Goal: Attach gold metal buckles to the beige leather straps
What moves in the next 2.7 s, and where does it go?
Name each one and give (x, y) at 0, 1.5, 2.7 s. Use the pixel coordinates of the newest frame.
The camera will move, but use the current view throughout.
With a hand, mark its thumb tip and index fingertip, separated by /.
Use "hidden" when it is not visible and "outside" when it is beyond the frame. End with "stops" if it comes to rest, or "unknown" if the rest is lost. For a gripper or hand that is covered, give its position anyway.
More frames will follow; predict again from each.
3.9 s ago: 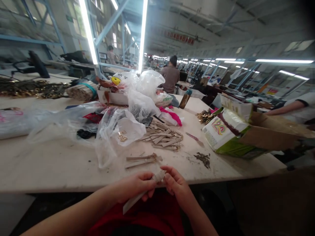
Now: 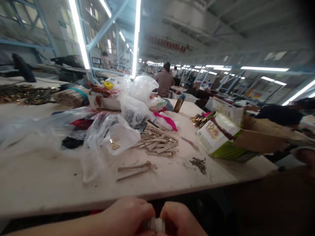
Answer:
beige leather strap: (151, 225) (151, 220) (166, 150)
small beige leather loops: (159, 226) (162, 218) (184, 183)
left hand: (151, 235)/(150, 235) (149, 222)/(149, 222) (166, 152)/(164, 151)
right hand: outside/(165, 235) (154, 218)/(153, 220) (192, 176)/(185, 170)

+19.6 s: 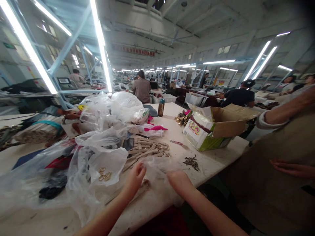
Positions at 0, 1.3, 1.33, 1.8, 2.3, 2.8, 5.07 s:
small clear plastic bag: (157, 172) (160, 177) (159, 177) (172, 171) (167, 180) (173, 176) (178, 178)
left hand: (145, 167)/(146, 161) (148, 181)/(152, 183) (148, 182)/(153, 184) (143, 189)/(147, 190) (164, 193)/(162, 182) (151, 172)/(153, 170) (158, 157)/(155, 162)
right hand: (169, 176)/(169, 177) (175, 179)/(178, 176) (175, 178)/(178, 172) (190, 167)/(188, 167) (161, 205)/(158, 204) (193, 174)/(193, 178) (174, 161)/(178, 161)

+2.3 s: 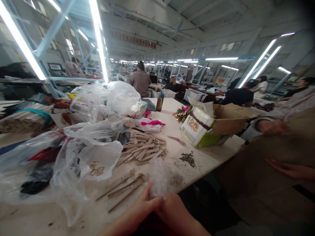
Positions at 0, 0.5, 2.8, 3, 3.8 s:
small clear plastic bag: (162, 178) (169, 174) (175, 177) (171, 176) (179, 174)
left hand: (159, 193)/(157, 180) (145, 170)/(148, 168) (154, 155)/(151, 159) (150, 151)/(147, 157) (151, 156)/(148, 159)
right hand: (155, 204)/(151, 203) (190, 173)/(189, 176) (171, 159)/(176, 159) (159, 154)/(160, 155) (179, 168)/(174, 168)

